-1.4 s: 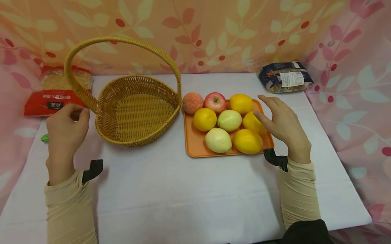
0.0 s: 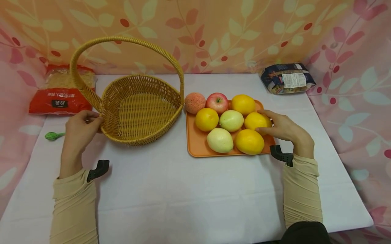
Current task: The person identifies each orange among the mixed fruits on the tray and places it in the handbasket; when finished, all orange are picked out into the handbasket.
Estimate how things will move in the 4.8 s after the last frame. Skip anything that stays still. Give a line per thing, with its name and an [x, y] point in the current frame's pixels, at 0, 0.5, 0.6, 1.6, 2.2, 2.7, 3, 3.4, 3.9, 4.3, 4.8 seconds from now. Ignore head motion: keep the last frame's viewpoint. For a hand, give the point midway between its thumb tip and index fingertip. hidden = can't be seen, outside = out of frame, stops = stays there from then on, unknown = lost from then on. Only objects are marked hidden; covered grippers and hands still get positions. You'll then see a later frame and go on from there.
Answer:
yellow-orange orange: [257, 123] [258, 124] [260, 123] [259, 101] [233, 93] [198, 99] [175, 105] [156, 105] [150, 103] [153, 107] [155, 108]
right hand: [257, 120] [258, 121] [260, 120] [259, 101] [232, 94] [195, 100] [171, 106] [153, 105] [147, 103] [150, 106] [152, 106]

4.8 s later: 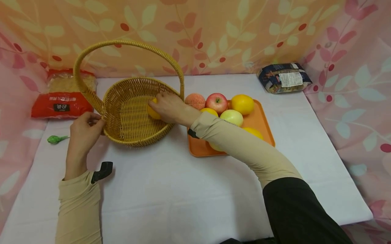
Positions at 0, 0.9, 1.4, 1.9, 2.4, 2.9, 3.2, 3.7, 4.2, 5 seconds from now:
yellow-orange orange: [242, 104] [242, 104] [242, 104] [242, 104] [242, 104] [243, 104] [243, 104] [243, 104] [237, 94] [197, 97]
right hand: [153, 107] [158, 103] [161, 106] [220, 94] [243, 100] [242, 105] [242, 105] [242, 104] [237, 93] [195, 96]

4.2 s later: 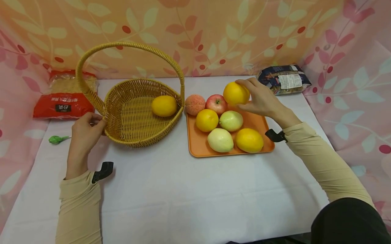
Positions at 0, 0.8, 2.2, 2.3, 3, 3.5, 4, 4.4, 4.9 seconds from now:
yellow-orange orange: [236, 94] [197, 96] [131, 84] [129, 82] [132, 82] [138, 87] [139, 93] [140, 96] [141, 96]
right hand: [237, 94] [196, 97] [130, 82] [127, 81] [131, 81] [137, 83] [139, 86] [137, 89] [139, 89]

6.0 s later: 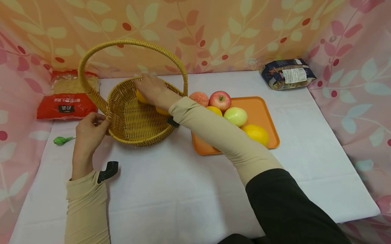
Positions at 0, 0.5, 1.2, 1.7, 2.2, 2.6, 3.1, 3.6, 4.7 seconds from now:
yellow-orange orange: [214, 111] [214, 111] [214, 111] [208, 118] [208, 118] [208, 118] [204, 111] [181, 106] [125, 102]
right hand: [138, 88] [147, 96] [209, 109] [204, 121] [205, 121] [204, 121] [200, 114] [175, 110] [120, 104]

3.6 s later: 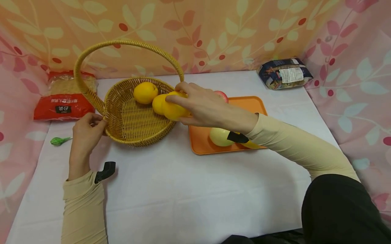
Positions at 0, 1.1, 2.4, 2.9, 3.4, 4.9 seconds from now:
yellow-orange orange: [176, 106] [122, 102] [132, 114] [132, 113] [132, 113] [136, 115]
right hand: [172, 110] [117, 105] [126, 109] [125, 106] [126, 106] [130, 108]

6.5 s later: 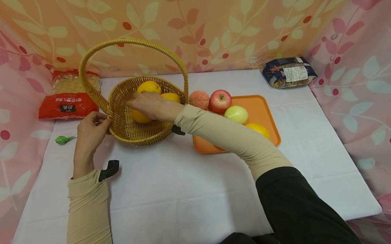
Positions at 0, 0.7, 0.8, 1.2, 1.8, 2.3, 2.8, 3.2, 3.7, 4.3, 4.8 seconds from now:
right hand: [134, 107] [135, 106] [135, 106] [132, 109] [133, 108] [140, 108] [192, 114] [237, 125] [259, 135] [257, 139] [257, 138]

